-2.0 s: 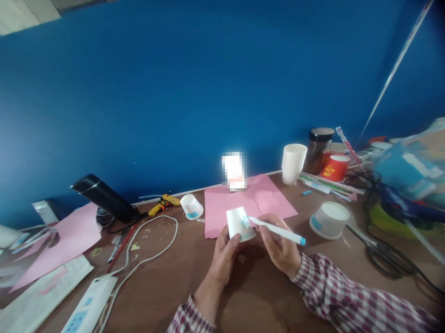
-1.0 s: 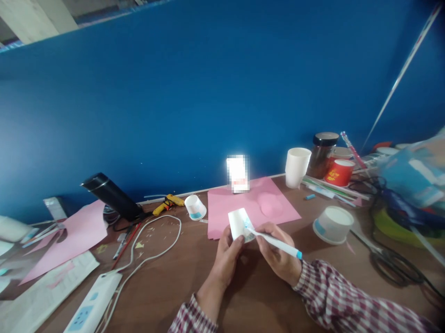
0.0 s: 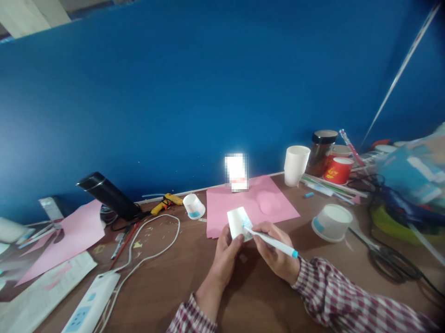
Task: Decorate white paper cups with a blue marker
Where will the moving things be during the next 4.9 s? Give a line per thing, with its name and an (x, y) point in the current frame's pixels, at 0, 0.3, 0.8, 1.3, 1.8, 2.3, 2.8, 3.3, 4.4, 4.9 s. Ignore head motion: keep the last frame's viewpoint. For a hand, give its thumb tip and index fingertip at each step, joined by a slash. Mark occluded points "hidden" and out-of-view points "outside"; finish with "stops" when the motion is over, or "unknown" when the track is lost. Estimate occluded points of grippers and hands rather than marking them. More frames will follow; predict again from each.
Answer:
left hand: (241, 233)/(240, 223) (242, 233)/(240, 223) (245, 235)/(240, 225) (249, 237)/(240, 225) (252, 239)/(242, 225) stops

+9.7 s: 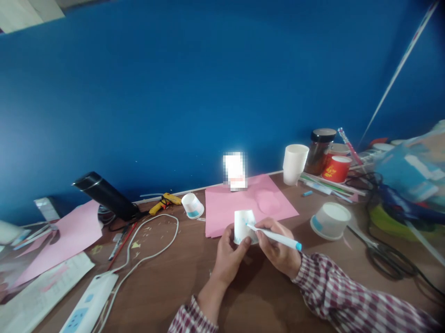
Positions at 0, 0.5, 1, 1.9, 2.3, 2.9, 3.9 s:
white paper cup: (245, 227) (246, 227) (245, 227) (244, 226) (245, 227) (244, 227) (235, 221)
white and blue marker: (275, 237) (274, 237) (274, 237) (278, 234) (275, 234) (275, 234) (262, 234)
left hand: (250, 236)/(244, 225) (252, 238)/(245, 226) (251, 237)/(244, 226) (246, 234)/(241, 224) (248, 236)/(243, 225) (248, 235)/(242, 224) (233, 230)/(236, 219)
right hand: (259, 229)/(257, 231) (259, 230)/(256, 231) (259, 230)/(256, 231) (261, 228)/(259, 229) (259, 229)/(257, 228) (259, 228)/(257, 229) (251, 235)/(249, 218)

